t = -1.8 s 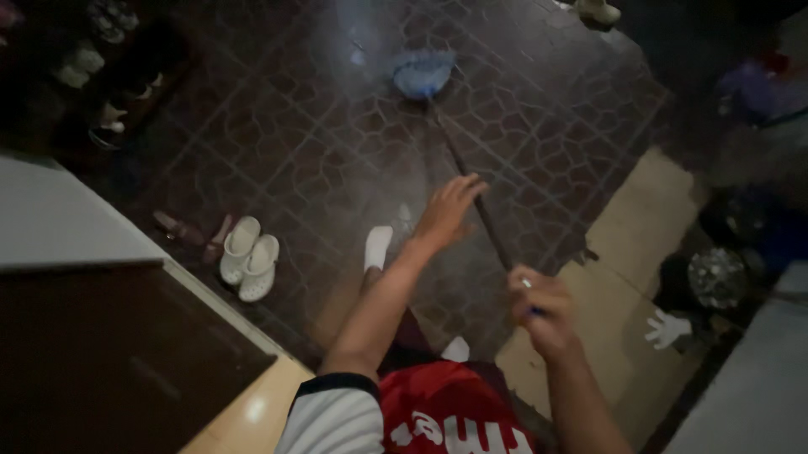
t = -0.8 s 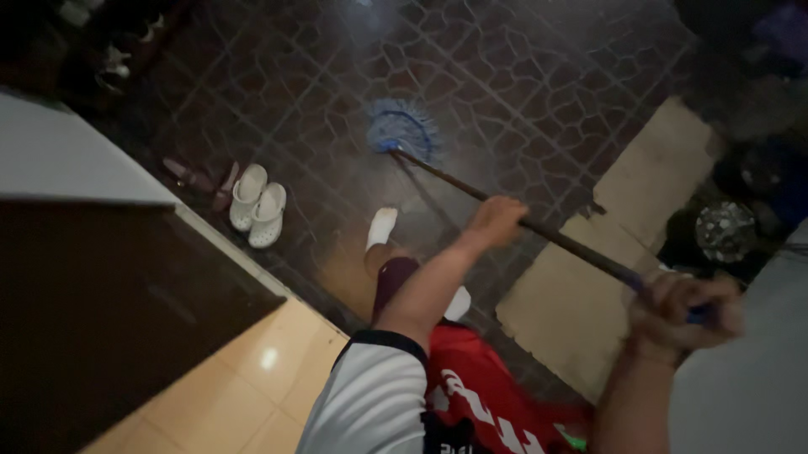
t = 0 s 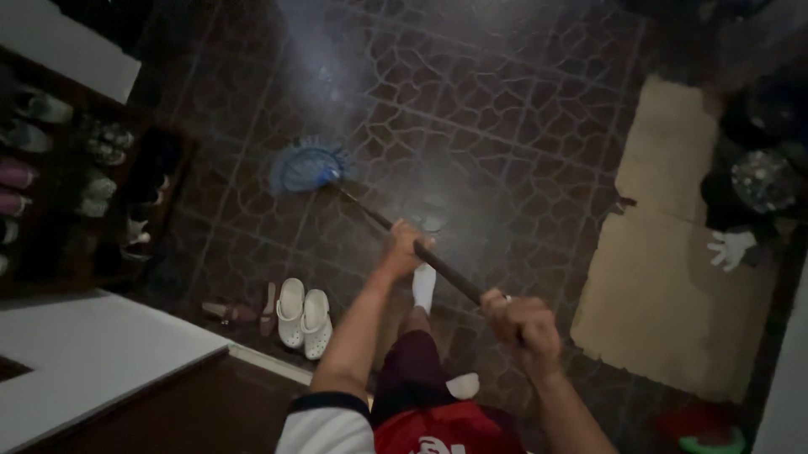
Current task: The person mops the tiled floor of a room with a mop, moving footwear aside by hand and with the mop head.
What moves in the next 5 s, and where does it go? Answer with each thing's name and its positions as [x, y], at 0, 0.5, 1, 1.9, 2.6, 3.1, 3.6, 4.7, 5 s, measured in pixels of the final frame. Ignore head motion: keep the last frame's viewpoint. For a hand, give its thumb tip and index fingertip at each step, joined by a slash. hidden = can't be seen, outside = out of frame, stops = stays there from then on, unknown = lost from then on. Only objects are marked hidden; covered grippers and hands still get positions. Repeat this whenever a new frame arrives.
blue string mop with dark handle: [381, 221] [503, 340] [485, 248] [526, 258] [544, 212] [547, 210] [592, 341] [586, 54] [541, 25]
left hand: [433, 244]/[422, 248] [533, 385]/[524, 379] [491, 273]/[500, 267] [556, 300]/[535, 296] [541, 252]/[534, 244] [541, 257]/[528, 247] [578, 399]/[558, 389] [605, 132]/[587, 134] [570, 98]/[568, 101]
right hand: [530, 322]/[520, 340] outside [553, 409]/[544, 402] [620, 437]/[607, 432] [545, 327]/[548, 339] [530, 331]/[541, 346] outside [664, 105]/[662, 133] [697, 34]/[682, 75]

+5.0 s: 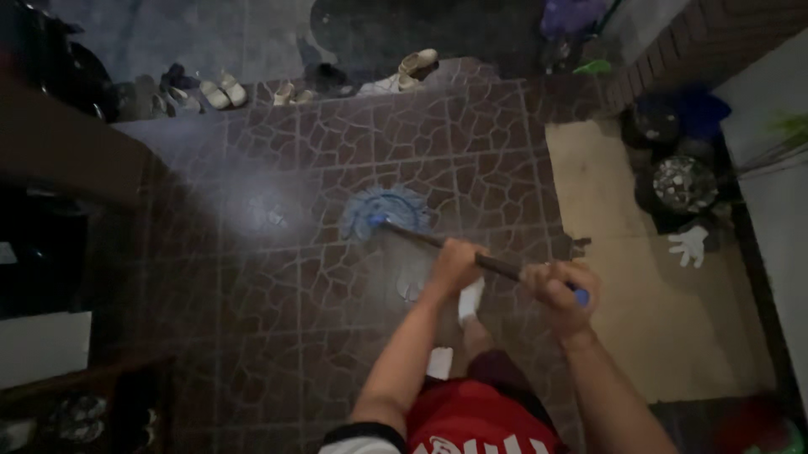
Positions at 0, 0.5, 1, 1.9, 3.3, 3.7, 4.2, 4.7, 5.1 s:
blue string mop with dark handle: [431, 241] [408, 144] [543, 30] outside [133, 65] [120, 106] [201, 160] [415, 185] [406, 185]
left hand: [485, 260]/[485, 261] [447, 183]/[440, 184] [578, 83]/[573, 83] outside [246, 224]/[227, 234] [238, 273]/[219, 278] [282, 191]/[250, 172] [481, 181]/[478, 179] [469, 193]/[464, 181]
right hand: [555, 281]/[562, 297] [501, 153]/[502, 166] outside outside [168, 43]/[180, 45] [160, 92]/[158, 86] [270, 132]/[267, 131] [586, 112]/[578, 115] [530, 128]/[533, 122]

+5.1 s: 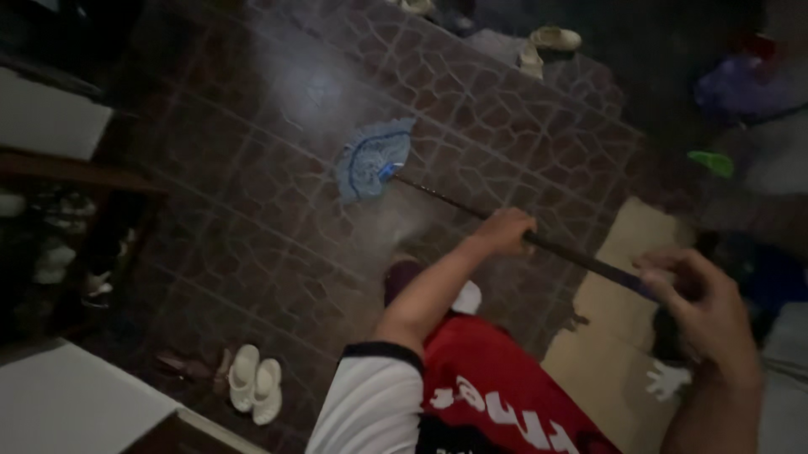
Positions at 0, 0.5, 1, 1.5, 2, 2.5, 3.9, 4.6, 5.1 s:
blue string mop with dark handle: [475, 212] [289, 94] [250, 68] [392, 135] [594, 294] [748, 427] [172, 173] [174, 152] [188, 148]
left hand: [527, 249]/[530, 233] [323, 168]/[313, 134] [276, 107]/[261, 67] [385, 160]/[399, 119] [619, 325]/[619, 319] [704, 411]/[691, 397] [237, 204]/[222, 173] [243, 153]/[241, 150] [260, 165]/[244, 152]
right hand: [643, 274]/[649, 264] [360, 120]/[367, 100] [310, 123]/[305, 103] [476, 186]/[477, 169] outside outside [216, 212]/[220, 202] [252, 180]/[233, 163] [250, 178]/[241, 162]

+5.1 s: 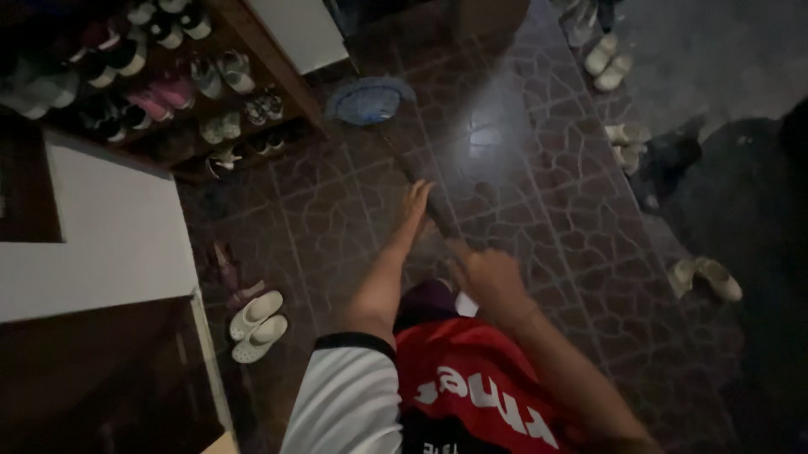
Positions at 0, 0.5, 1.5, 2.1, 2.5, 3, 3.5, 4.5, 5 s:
blue string mop with dark handle: [409, 174] [381, 212] [382, 408] outside outside [365, 342] [396, 236] [410, 69] [487, 48]
left hand: [432, 208]/[430, 189] [390, 277]/[369, 242] [421, 392]/[428, 367] outside outside/[435, 452] [367, 360]/[384, 335] [400, 263]/[417, 245] [444, 141]/[441, 138] [505, 122]/[496, 124]
right hand: [450, 264]/[452, 244] [393, 273]/[399, 265] outside outside outside outside [372, 332]/[379, 320] [360, 111]/[369, 118] [481, 81]/[493, 107]

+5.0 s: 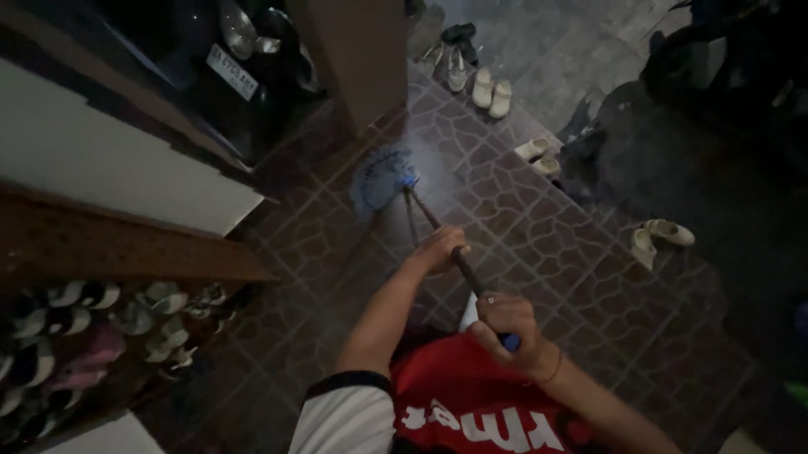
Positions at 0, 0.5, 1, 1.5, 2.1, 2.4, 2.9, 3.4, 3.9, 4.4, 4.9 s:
blue string mop with dark handle: [432, 219] [508, 131] [510, 62] [603, 115] [550, 102] [602, 119] [767, 244] outside outside outside outside
left hand: [468, 248]/[459, 251] [530, 171]/[526, 173] [526, 124]/[524, 121] [625, 172]/[621, 173] [540, 151]/[540, 150] [601, 185]/[597, 177] [750, 291]/[739, 286] outside [784, 404]/[782, 393] outside outside
right hand: [474, 319]/[497, 335] [599, 165]/[599, 187] [614, 57]/[615, 83] outside [667, 135]/[669, 145] [764, 162]/[754, 182] outside outside outside outside outside

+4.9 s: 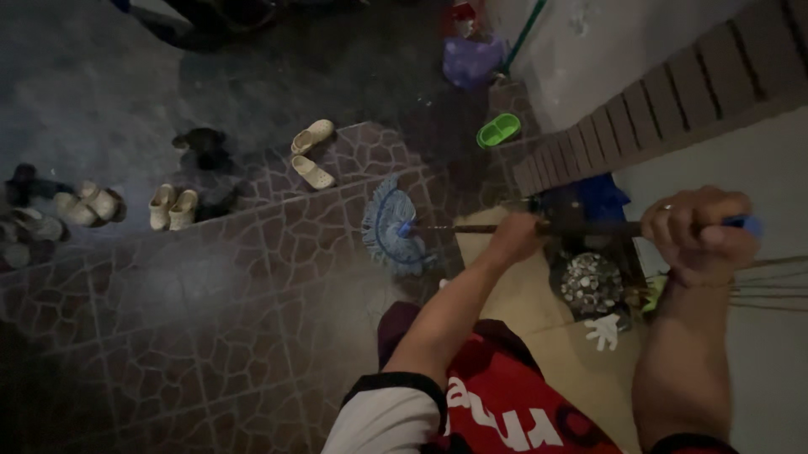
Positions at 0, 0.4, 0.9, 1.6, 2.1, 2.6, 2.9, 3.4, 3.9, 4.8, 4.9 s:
blue string mop with dark handle: [481, 228] [393, 242] [180, 309] outside outside outside outside [17, 402] [98, 379] [25, 315] [74, 296]
left hand: [547, 234]/[543, 229] [455, 228]/[451, 232] [261, 280]/[265, 266] [102, 356]/[90, 358] [58, 339]/[28, 341] outside outside [143, 354]/[147, 345] [189, 351]/[192, 344] [147, 283]/[157, 268] [196, 263]/[198, 259]
right hand: [697, 232]/[723, 235] [548, 214]/[568, 216] [236, 292]/[263, 297] [4, 341]/[17, 338] outside outside outside outside/[42, 450] [185, 385]/[200, 406] [55, 247]/[81, 280] [105, 233]/[121, 269]

